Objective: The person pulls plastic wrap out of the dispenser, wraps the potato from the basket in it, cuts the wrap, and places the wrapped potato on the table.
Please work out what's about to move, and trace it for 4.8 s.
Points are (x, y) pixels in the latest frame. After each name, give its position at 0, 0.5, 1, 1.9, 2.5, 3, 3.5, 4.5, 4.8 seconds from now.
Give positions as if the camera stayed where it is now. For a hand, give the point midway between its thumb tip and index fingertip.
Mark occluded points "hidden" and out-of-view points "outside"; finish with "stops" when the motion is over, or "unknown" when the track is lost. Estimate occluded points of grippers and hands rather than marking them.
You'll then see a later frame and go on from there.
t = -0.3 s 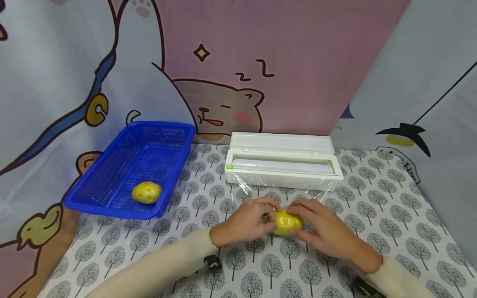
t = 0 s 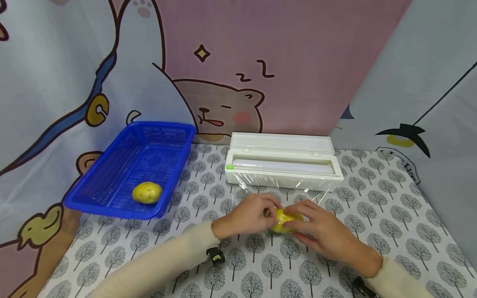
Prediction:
yellow potato: (286, 220) (285, 215) (286, 212) (286, 203) (286, 201) (285, 199) stops
left hand: (281, 222) (284, 212) (292, 215) (287, 202) (287, 198) stops
right hand: (293, 233) (296, 223) (297, 215) (297, 207) (306, 197) (295, 201) (293, 197) (302, 194) (305, 197)

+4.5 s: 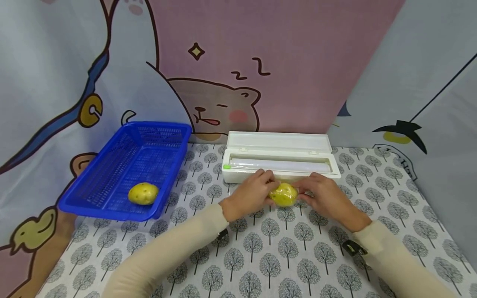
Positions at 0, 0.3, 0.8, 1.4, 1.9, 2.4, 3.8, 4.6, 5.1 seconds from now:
clear plastic wrap sheet: (282, 188) (281, 188) (281, 187) (281, 187) (281, 188) (277, 189) (268, 190) stops
left hand: (284, 195) (284, 194) (284, 192) (281, 193) (281, 193) (282, 191) (240, 169) stops
right hand: (300, 192) (303, 196) (293, 195) (294, 195) (293, 194) (283, 195) (285, 195) (282, 193) (277, 197)

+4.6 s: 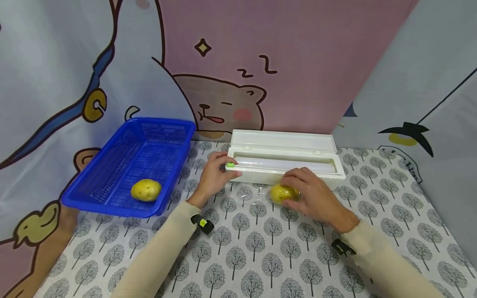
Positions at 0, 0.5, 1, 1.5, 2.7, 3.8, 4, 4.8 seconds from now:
yellow potato: (285, 194) (285, 197) (285, 199) (285, 204) (283, 217) (287, 219) stops
clear plastic wrap sheet: (271, 189) (268, 190) (267, 191) (268, 191) (275, 187) (265, 201) stops
right hand: (286, 193) (280, 197) (280, 204) (280, 208) (275, 221) (261, 188) (252, 171) (234, 165)

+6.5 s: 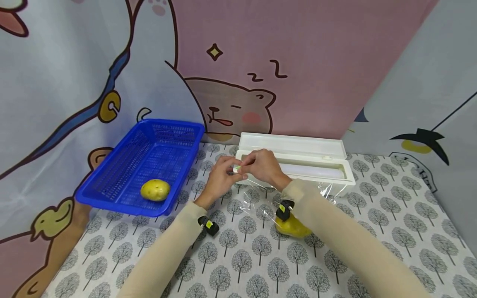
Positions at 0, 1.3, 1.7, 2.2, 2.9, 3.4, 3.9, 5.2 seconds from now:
green slide cutter: (239, 168) (286, 174) (321, 178) (322, 177) (342, 179) (350, 179) stops
right hand: (244, 170) (293, 175) (327, 179) (331, 179) (351, 181) (361, 183) (359, 180) (317, 226)

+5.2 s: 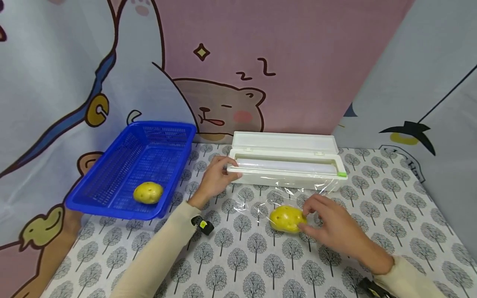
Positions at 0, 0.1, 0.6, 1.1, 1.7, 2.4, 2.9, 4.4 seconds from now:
clear plastic wrap sheet: (282, 196) (282, 196) (282, 196) (283, 197) (283, 196) (283, 198) (285, 204) (282, 217)
left hand: (245, 172) (244, 171) (238, 164) (238, 168) (237, 172) (239, 178) (240, 185) (236, 219)
right hand: (309, 222) (313, 213) (339, 188) (335, 186) (334, 185) (341, 192) (343, 198) (337, 237)

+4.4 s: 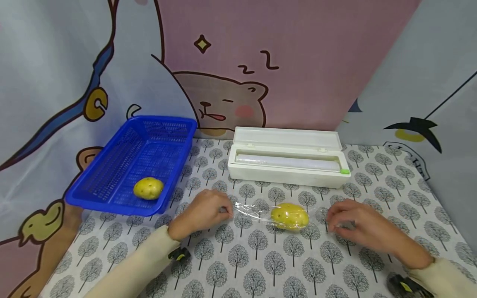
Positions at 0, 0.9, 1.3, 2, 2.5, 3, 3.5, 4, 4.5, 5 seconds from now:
clear plastic wrap sheet: (283, 215) (284, 215) (287, 216) (288, 215) (288, 215) (289, 215) (289, 216) (290, 217) (290, 219) (290, 223)
left hand: (237, 216) (238, 218) (285, 211) (295, 215) (290, 217) (285, 219) (280, 226) (279, 233) (286, 238) (289, 232)
right hand: (339, 235) (342, 219) (300, 212) (293, 213) (299, 215) (310, 219) (313, 220) (312, 208) (300, 216) (301, 216)

